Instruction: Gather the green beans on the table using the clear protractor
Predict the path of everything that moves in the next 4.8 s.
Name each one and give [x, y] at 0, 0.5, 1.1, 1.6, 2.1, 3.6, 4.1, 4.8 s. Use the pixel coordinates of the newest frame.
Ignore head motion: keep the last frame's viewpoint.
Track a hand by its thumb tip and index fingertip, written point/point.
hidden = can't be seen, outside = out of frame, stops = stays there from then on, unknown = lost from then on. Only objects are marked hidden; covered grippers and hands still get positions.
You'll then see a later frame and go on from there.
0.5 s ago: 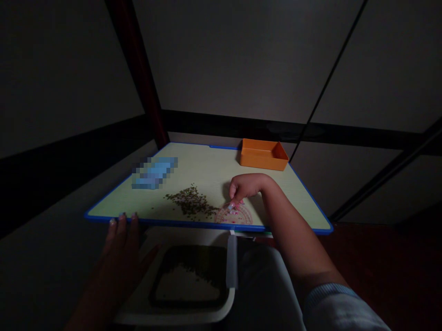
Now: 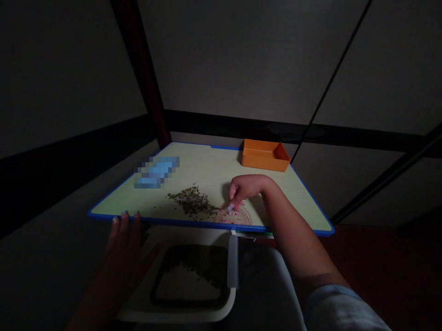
clear pink protractor: [233, 215] [231, 213] [227, 213] [223, 216] [219, 216] [208, 214] [208, 218] [208, 213]
right hand: [233, 209]/[236, 211] [229, 206]/[234, 207] [227, 205]/[231, 207] [224, 209]/[228, 210] [219, 207]/[225, 209] [207, 206]/[216, 209] [206, 211]/[215, 211] [208, 203]/[220, 205]

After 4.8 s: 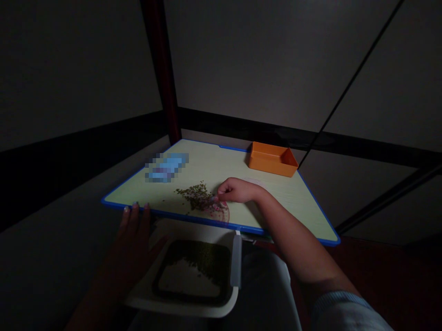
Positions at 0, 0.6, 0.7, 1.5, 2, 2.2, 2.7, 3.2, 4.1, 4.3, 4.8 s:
clear pink protractor: [215, 211] [215, 213] [216, 213] [215, 214] [214, 216] [215, 215] [212, 213] [210, 214] [210, 215] [207, 214] [206, 218]
right hand: [215, 200]/[227, 204] [215, 204]/[224, 208] [216, 204]/[225, 208] [215, 205]/[224, 210] [214, 207]/[223, 210] [214, 208]/[224, 210] [212, 204]/[223, 208] [210, 206]/[222, 208] [209, 207]/[221, 209] [207, 204]/[218, 210] [205, 207]/[217, 211]

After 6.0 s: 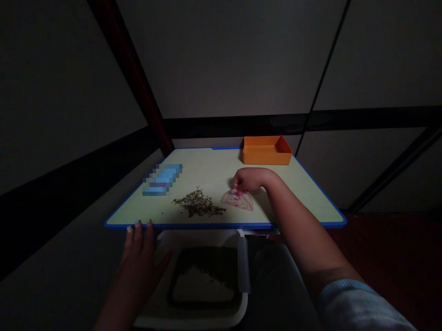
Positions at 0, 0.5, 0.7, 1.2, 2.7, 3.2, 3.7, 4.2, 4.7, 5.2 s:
clear pink protractor: [237, 200] [233, 202] [232, 210] [227, 203] [236, 202] [235, 203] [234, 202] [237, 190] [237, 199] [243, 205]
right hand: [239, 192]/[238, 196] [233, 194]/[235, 198] [233, 201]/[234, 206] [225, 196]/[231, 199] [237, 195]/[236, 199] [234, 196]/[235, 200] [237, 194]/[237, 198] [237, 181]/[239, 185] [240, 191]/[236, 195] [243, 197]/[240, 199]

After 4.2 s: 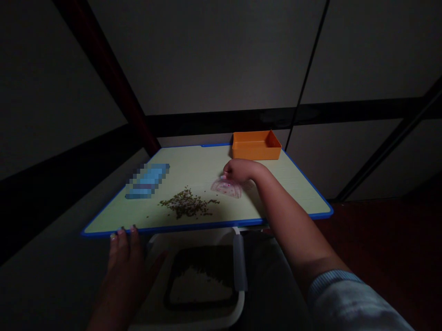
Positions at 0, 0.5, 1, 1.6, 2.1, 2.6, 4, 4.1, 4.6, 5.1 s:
clear pink protractor: [227, 188] [227, 197] [234, 203] [240, 204] [240, 203] [238, 210] [235, 210] [236, 207] [237, 206] [232, 206]
right hand: [226, 178]/[228, 182] [230, 189]/[226, 193] [233, 195]/[230, 197] [236, 204]/[238, 199] [236, 200]/[237, 198] [232, 207]/[234, 204] [232, 205]/[233, 204] [233, 202]/[234, 203] stops

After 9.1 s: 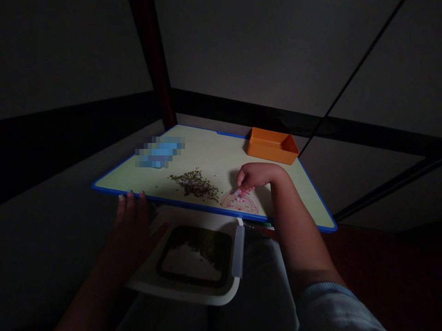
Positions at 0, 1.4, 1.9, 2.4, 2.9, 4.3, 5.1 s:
clear pink protractor: [240, 201] [247, 186] [239, 198] [239, 202] [236, 201] [248, 183] [229, 191]
right hand: [242, 194]/[239, 197] [251, 178]/[250, 181] [243, 188]/[240, 193] [240, 193]/[239, 196] [238, 193]/[237, 197] [254, 175]/[253, 176] [230, 182]/[233, 187]

